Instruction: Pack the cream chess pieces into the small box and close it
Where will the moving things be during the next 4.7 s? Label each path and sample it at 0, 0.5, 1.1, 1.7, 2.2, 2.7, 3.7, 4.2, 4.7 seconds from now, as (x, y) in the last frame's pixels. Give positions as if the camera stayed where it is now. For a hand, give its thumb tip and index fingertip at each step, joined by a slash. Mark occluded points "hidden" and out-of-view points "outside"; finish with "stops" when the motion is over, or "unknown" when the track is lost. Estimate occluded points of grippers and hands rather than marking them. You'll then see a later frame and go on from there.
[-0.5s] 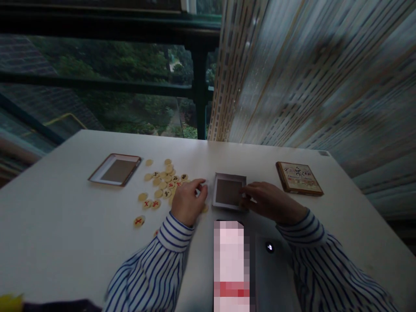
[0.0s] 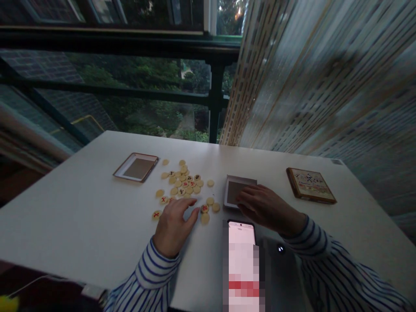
cream chess piece with red character: (205, 218) (206, 218) (204, 209) (194, 206) (188, 210) (190, 209) (189, 210) hidden hidden
left hand: (197, 208)/(197, 201) (207, 222)/(205, 212) (201, 214)/(199, 207) (189, 207)/(194, 204) (186, 207)/(192, 206) (176, 227)/(173, 215) (177, 219)/(178, 210) (189, 201)/(192, 194) (186, 201)/(190, 197)
right hand: (241, 206)/(241, 206) (222, 217)/(220, 213) (218, 213)/(216, 212) (209, 212)/(207, 210) (191, 214)/(191, 211) (192, 210)/(193, 209) (203, 204)/(202, 200) (207, 204)/(212, 201) (208, 204)/(212, 200)

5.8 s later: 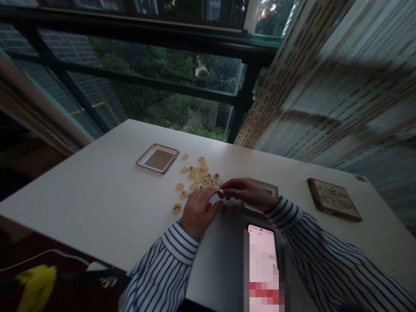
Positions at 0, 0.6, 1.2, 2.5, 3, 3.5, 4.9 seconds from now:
cream chess piece with black character: (220, 193) (221, 195) (226, 192) (283, 176) stops
left hand: (221, 201)/(219, 192) (221, 202)/(222, 194) (227, 197)/(227, 187) (283, 182)/(284, 172) (285, 175)/(282, 174) (282, 175)/(278, 175) (283, 172)/(279, 173)
right hand: (224, 193)/(220, 194) (224, 195)/(223, 197) (252, 190)/(245, 188) (291, 179)/(284, 174) (288, 180)/(280, 176) stops

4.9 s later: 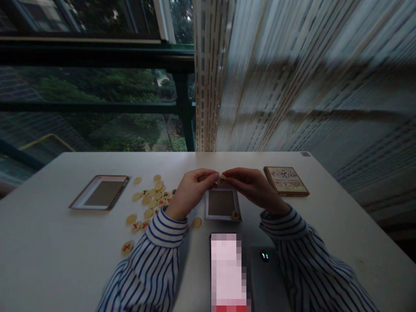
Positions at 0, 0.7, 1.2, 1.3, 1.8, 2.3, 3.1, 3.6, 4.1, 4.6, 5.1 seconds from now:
cream chess piece with black character: (221, 179) (221, 176) (222, 177) (222, 178) (221, 178) (223, 182) (226, 193) (227, 203) (226, 211) stops
left hand: (221, 175)/(222, 175) (219, 174)/(219, 172) (221, 175)/(223, 174) (220, 174)/(223, 176) (220, 176)/(222, 175) (223, 179)/(223, 180) (216, 188)/(218, 189) (207, 193)/(205, 192) (205, 196)/(204, 195) stops
right hand: (227, 182)/(220, 178) (228, 180)/(223, 172) (228, 179)/(224, 173) (228, 179)/(223, 174) (227, 184)/(222, 176) (226, 189)/(222, 180) (227, 199)/(224, 198) (231, 208)/(230, 211) (231, 213)/(230, 216) stops

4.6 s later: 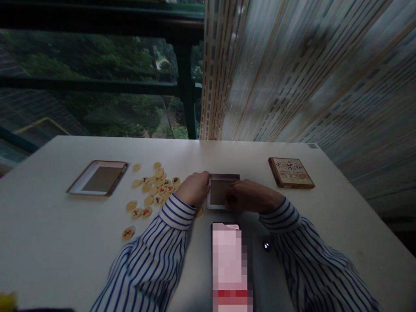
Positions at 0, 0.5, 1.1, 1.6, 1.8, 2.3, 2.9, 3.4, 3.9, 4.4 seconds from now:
cream chess piece with dark character: (200, 211) (200, 211) (200, 211) (200, 211) (200, 211) (200, 211) (200, 211) (199, 212) (196, 206) (187, 193)
left hand: (207, 185)/(207, 184) (207, 185)/(207, 185) (207, 185)/(207, 185) (207, 186)/(207, 184) (207, 185)/(207, 185) (203, 176)/(201, 177) (194, 192)/(194, 191) (199, 219)/(201, 208) (197, 211)/(198, 202) (185, 196)/(187, 190)
right hand: (231, 204)/(233, 205) (233, 203)/(233, 205) (233, 204)/(232, 206) (233, 204)/(233, 206) (233, 204)/(234, 204) (235, 182)/(231, 183) (221, 186)/(219, 185) (213, 196)/(210, 194) stops

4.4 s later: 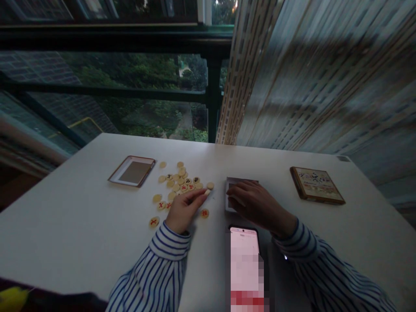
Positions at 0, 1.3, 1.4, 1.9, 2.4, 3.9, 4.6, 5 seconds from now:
cream chess piece with dark character: (208, 192) (204, 195) (204, 196) (206, 197) (206, 201) stops
cream chess piece with red character: (211, 185) (211, 185) (211, 185) (211, 185) (211, 185) (209, 183) (200, 180) (199, 182)
left hand: (207, 195)/(207, 190) (203, 191)/(207, 191) (202, 192)/(206, 190) (168, 182)/(171, 178) (170, 185)/(172, 180) (187, 181)/(189, 176) (198, 189)/(197, 179) (198, 188)/(198, 181)
right hand: (232, 200)/(229, 198) (206, 203)/(203, 195) (205, 204)/(203, 196) (209, 199)/(205, 196) (207, 202)/(208, 200) (211, 187)/(209, 187) (200, 179)/(198, 182) (196, 182)/(193, 184)

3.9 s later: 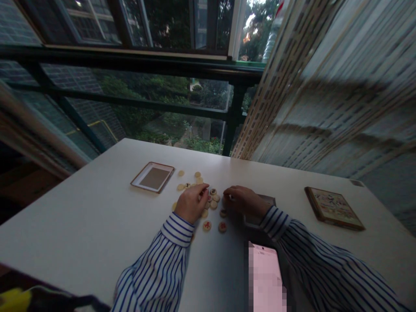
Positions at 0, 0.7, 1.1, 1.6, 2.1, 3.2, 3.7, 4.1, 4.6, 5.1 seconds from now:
cream chess piece with red character: (226, 195) (221, 192) (219, 193) (217, 194) (224, 194) (223, 193) hidden hidden hidden hidden
left hand: (207, 191)/(209, 187) (218, 200)/(217, 191) (218, 199)/(218, 192) (216, 200)/(216, 193) (201, 198)/(201, 192) (201, 186)/(203, 183) (201, 180)/(202, 176) (198, 176)/(199, 174) (199, 178)/(202, 177) (199, 182)/(201, 181)
right hand: (229, 200)/(225, 200) (223, 191)/(218, 193) (220, 194)/(214, 195) (219, 195)/(217, 196) (225, 194)/(223, 193) (224, 195)/(221, 193) (226, 192)/(221, 189) (220, 187)/(215, 185) (202, 186)/(200, 181) (199, 188)/(197, 184)

